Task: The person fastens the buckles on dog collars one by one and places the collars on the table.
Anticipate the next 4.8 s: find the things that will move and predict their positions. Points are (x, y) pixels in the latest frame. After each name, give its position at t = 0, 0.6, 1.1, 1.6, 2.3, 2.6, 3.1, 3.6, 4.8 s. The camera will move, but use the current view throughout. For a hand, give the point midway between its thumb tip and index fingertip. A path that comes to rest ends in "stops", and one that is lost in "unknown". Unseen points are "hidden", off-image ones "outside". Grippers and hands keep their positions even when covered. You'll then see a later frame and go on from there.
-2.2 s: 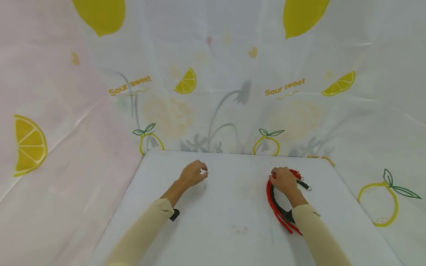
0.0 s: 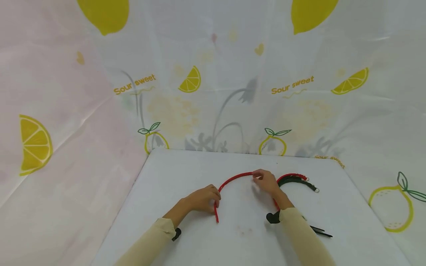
red dog collar: (230, 180) (225, 171) (226, 173) (226, 172) (225, 170) (226, 171) (225, 173) (225, 176) (222, 198)
left hand: (213, 211) (197, 203) (197, 202) (196, 202) (197, 203) (197, 202) (197, 202) (197, 182) (193, 169)
right hand: (249, 177) (256, 181) (252, 182) (254, 183) (252, 181) (254, 180) (251, 182) (252, 187) (252, 176)

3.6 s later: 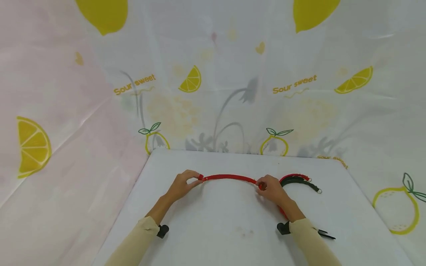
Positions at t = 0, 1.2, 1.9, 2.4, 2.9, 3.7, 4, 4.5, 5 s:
red dog collar: (226, 177) (223, 200) (227, 208) (227, 211) (226, 215) (227, 225) (227, 226) (228, 225) (229, 219)
left hand: (197, 182) (193, 170) (207, 176) (218, 184) (223, 189) (227, 190) (222, 186) stops
right hand: (253, 188) (253, 177) (247, 178) (237, 180) (233, 185) stops

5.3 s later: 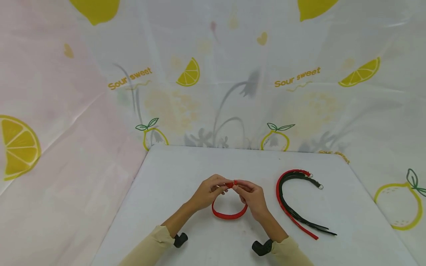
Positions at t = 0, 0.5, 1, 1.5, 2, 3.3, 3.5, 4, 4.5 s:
red dog collar: (228, 216) (228, 221) (227, 226) (225, 230) (225, 231) (223, 217) (224, 219) (225, 216) (223, 220)

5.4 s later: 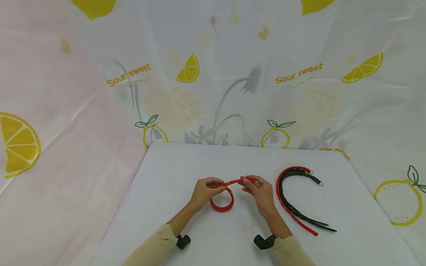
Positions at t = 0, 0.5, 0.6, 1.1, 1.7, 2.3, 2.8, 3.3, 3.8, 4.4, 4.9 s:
red dog collar: (222, 209) (221, 210) (222, 210) (225, 209) (228, 210) (228, 211) (230, 212) (230, 213) (230, 213) (233, 208) (234, 205)
right hand: (243, 180) (240, 184) (239, 184) (232, 187) (226, 187) (228, 186) (228, 187) (230, 188) (230, 188) (235, 183) (240, 181)

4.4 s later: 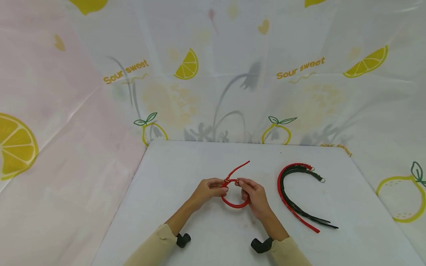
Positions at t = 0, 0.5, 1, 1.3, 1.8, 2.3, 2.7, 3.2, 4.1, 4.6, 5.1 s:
red dog collar: (234, 206) (235, 203) (235, 206) (233, 209) (232, 209) (232, 215) (231, 223) (230, 228) (231, 215) (231, 218) (225, 204)
left hand: (222, 186) (220, 188) (221, 182) (229, 175) (229, 178) (221, 183) (219, 190) (217, 198) (223, 197) (223, 196) (215, 191)
right hand: (236, 182) (241, 180) (238, 184) (233, 187) (229, 189) (229, 191) (228, 194) (225, 198) (235, 189) (235, 190) (243, 194)

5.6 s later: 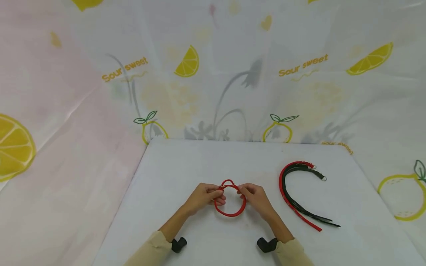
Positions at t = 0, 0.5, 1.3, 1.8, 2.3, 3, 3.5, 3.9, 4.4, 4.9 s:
red dog collar: (230, 215) (228, 218) (228, 211) (231, 204) (230, 204) (211, 186) (191, 173) (184, 171) stops
left hand: (220, 195) (217, 196) (215, 192) (214, 191) (212, 192) (194, 179) (174, 166) (168, 165) (168, 162) (178, 166)
right hand: (235, 189) (236, 193) (238, 196) (242, 193) (242, 195) (242, 201) stops

